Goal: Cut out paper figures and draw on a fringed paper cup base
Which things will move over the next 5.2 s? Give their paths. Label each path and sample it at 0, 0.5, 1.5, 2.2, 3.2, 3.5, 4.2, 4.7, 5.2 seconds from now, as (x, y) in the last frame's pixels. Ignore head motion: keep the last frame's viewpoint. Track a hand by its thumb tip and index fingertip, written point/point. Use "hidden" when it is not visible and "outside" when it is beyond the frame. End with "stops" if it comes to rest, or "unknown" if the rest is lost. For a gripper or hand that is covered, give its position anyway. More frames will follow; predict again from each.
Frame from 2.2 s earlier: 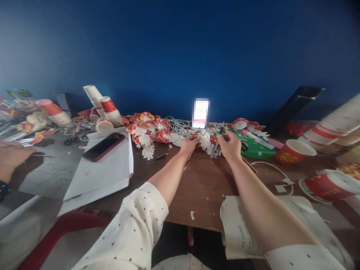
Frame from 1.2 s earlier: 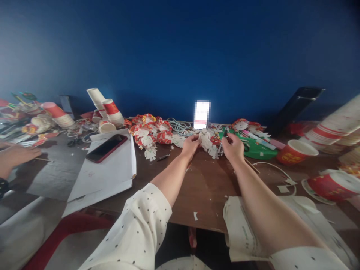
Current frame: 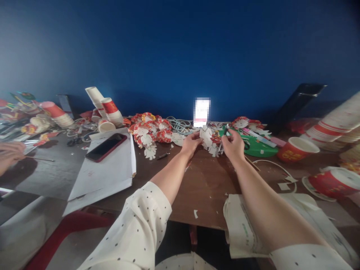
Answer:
white paper cutout figure: (206, 136) (209, 136) (210, 135) (210, 135) (209, 135) (208, 135) (197, 132) stops
black-handled scissors: (245, 144) (245, 144) (245, 144) (245, 144) (245, 144) (245, 144) (241, 142) (240, 141) (240, 133)
black pen: (228, 133) hidden hidden hidden hidden hidden (208, 167) stops
left hand: (204, 139)/(204, 132) (207, 140)/(207, 133) (208, 141)/(209, 135) (206, 141)/(207, 134) (203, 141)/(207, 133) (203, 134)/(205, 131) (199, 131)/(193, 135) (199, 131)/(195, 133) (200, 131)/(196, 132)
right hand: (223, 136)/(226, 129) (214, 135)/(213, 136) (212, 137)/(214, 143) (213, 136)/(215, 142) (211, 138)/(213, 142) (211, 139)/(212, 142) (234, 136)/(234, 131) (239, 145)/(240, 144) (239, 137)/(241, 134)

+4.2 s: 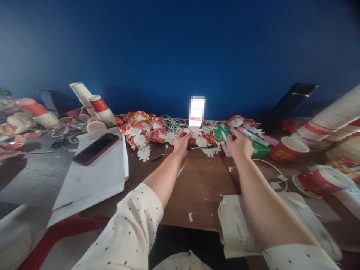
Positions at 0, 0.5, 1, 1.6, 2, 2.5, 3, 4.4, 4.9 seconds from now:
black-handled scissors: (236, 142) (236, 142) (237, 134) (210, 141) (206, 144) (207, 144) (205, 145) stops
right hand: (229, 136)/(229, 131) (234, 145)/(235, 144) (233, 137)/(236, 134) (206, 145)/(206, 141) (203, 151)/(202, 146) stops

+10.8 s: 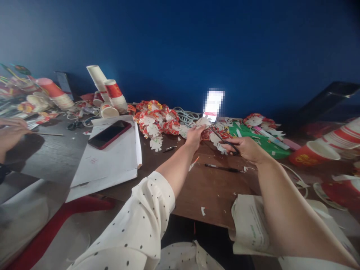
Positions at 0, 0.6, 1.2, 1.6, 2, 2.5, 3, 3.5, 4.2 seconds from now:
white paper cutout figure: (203, 123) (204, 123) (204, 123) (204, 124) (205, 124) (205, 124) (204, 124) (213, 127) (220, 131)
black-handled scissors: (223, 140) (224, 140) (225, 140) (224, 141) (224, 141) (224, 141) (227, 139) (245, 133) (245, 131)
left hand: (206, 124)/(204, 124) (206, 124)/(205, 124) (206, 125)/(206, 124) (209, 126)/(206, 123) (209, 126)/(207, 123) (210, 127)/(208, 125) (209, 126)/(205, 123) (215, 131)/(210, 129) (217, 131)/(212, 132)
right hand: (221, 145)/(219, 144) (221, 145)/(219, 144) (221, 145)/(220, 144) (221, 145)/(220, 143) (220, 146)/(219, 144) (220, 145)/(219, 144) (222, 143)/(223, 141) (237, 130)/(242, 130) (234, 127)/(238, 128)

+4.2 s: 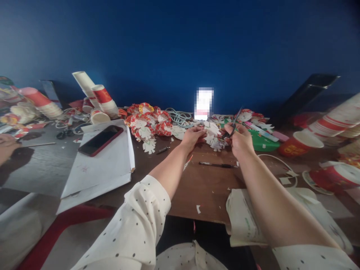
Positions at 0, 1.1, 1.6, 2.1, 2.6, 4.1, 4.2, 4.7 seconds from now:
white paper cutout figure: (211, 129) (197, 120) (197, 120) (198, 120) (200, 121) (202, 122) (202, 122) (198, 121)
black-handled scissors: (234, 127) (213, 139) (211, 139) (211, 140) (211, 139) (212, 140) (212, 140) (221, 141)
left hand: (208, 129)/(204, 130) (195, 123)/(192, 122) (195, 123)/(191, 123) (195, 124)/(192, 123) (197, 125)/(193, 124) (198, 125)/(195, 125) (198, 125)/(195, 125) (195, 124)/(192, 124)
right hand: (224, 124)/(228, 124) (209, 144)/(208, 142) (208, 146)/(207, 143) (207, 147)/(206, 145) (207, 145)/(206, 142) (207, 146)/(206, 142) (207, 146)/(206, 143) (214, 142)/(212, 142)

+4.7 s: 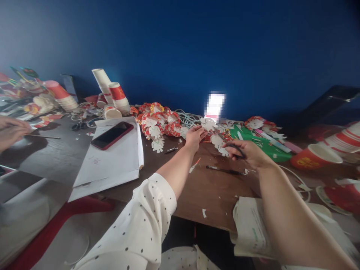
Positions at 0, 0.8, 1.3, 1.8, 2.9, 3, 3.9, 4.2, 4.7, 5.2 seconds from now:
white paper cutout figure: (208, 124) (226, 135) (224, 133) (225, 133) (225, 133) (225, 133) (223, 133) stops
black-handled scissors: (232, 146) (241, 134) (240, 134) (241, 134) (241, 134) (241, 134) (242, 133) (252, 135) (256, 145) (254, 148)
left hand: (205, 127)/(202, 127) (223, 134)/(220, 135) (221, 136)/(217, 135) (222, 136)/(217, 135) (219, 136)/(218, 136) (219, 136)/(217, 136) (220, 136)/(217, 136) (218, 135)/(216, 134) stops
right hand: (224, 147)/(222, 147) (229, 136)/(232, 132) (228, 138)/(232, 132) (229, 138)/(232, 132) (229, 138)/(233, 132) (229, 138)/(233, 132) (229, 136)/(232, 131) (243, 137)/(247, 134) (251, 147)/(256, 143) unknown

